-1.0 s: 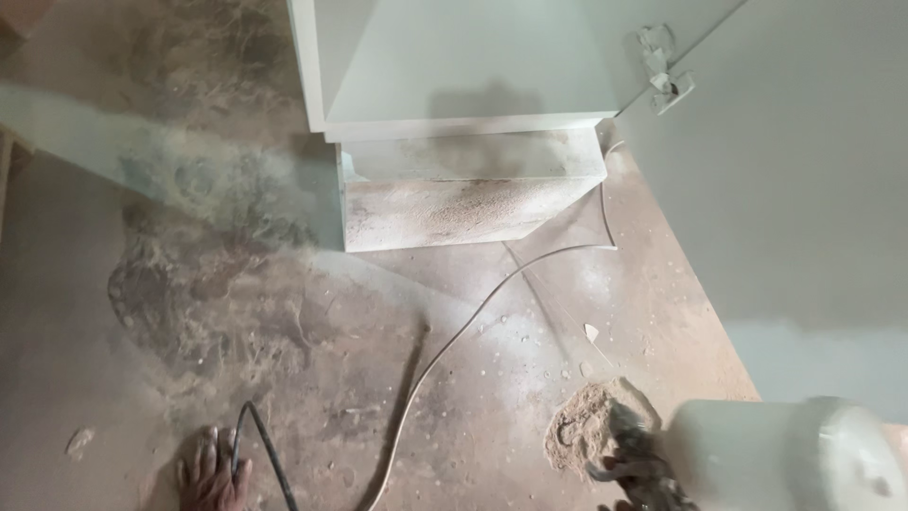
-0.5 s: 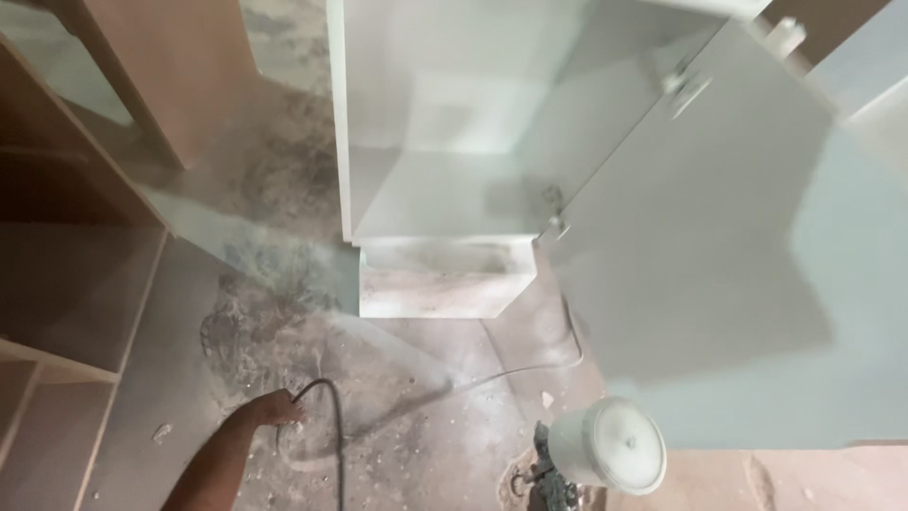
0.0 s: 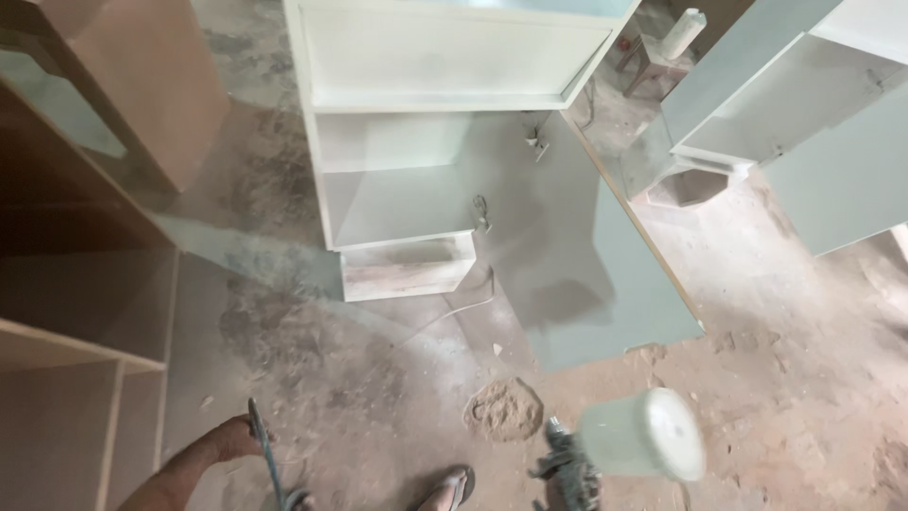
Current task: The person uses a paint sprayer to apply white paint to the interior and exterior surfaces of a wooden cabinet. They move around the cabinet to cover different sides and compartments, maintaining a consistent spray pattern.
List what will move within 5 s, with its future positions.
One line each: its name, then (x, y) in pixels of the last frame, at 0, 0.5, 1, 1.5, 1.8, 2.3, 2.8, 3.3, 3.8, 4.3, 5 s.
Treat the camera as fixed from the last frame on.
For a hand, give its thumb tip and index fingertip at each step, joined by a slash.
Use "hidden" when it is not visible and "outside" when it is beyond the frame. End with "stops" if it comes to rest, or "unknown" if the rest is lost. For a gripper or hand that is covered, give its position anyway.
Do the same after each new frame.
paint spray gun with white cup: (590, 447) outside outside outside outside outside outside outside outside outside (796, 190)
dark and white air hose: (267, 447) (277, 461) (433, 467) (418, 493) (403, 481) (385, 487) outside outside outside outside outside
left hand: (304, 444)/(305, 430) (233, 424)/(233, 426) outside outside outside outside outside outside outside outside (366, 449)/(343, 492)
right hand: (566, 456)/(587, 430) outside outside outside outside outside outside outside outside outside (786, 233)/(815, 185)

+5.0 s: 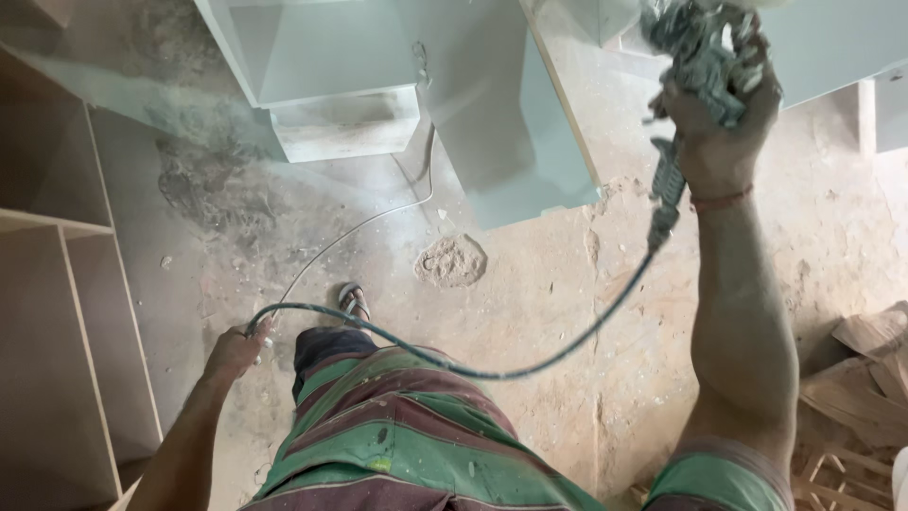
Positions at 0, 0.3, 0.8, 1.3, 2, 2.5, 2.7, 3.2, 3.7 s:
paint spray gun with white cup: (702, 50) (753, 185) (865, 441) (788, 231) (753, 166) (838, 458) (874, 473) outside outside
dark and white air hose: (411, 348) (430, 356) (471, 398) (466, 404) (448, 380) (454, 371) (467, 372) (503, 452) (474, 392)
left hand: (297, 298)/(284, 330) (353, 300)/(339, 315) (414, 349)/(399, 347) (383, 353)/(359, 367) (337, 334)/(329, 350) (381, 361)/(360, 365) (403, 369)/(381, 373) (431, 384)/(404, 382) (369, 349)/(348, 354)
right hand: (681, 99)/(723, 44) (719, 234)/(742, 200) (835, 474)/(844, 430) (758, 267)/(773, 244) (717, 206)/(758, 158) (845, 428)/(848, 381) (862, 425)/(874, 383) (901, 370)/outside (831, 42)/outside

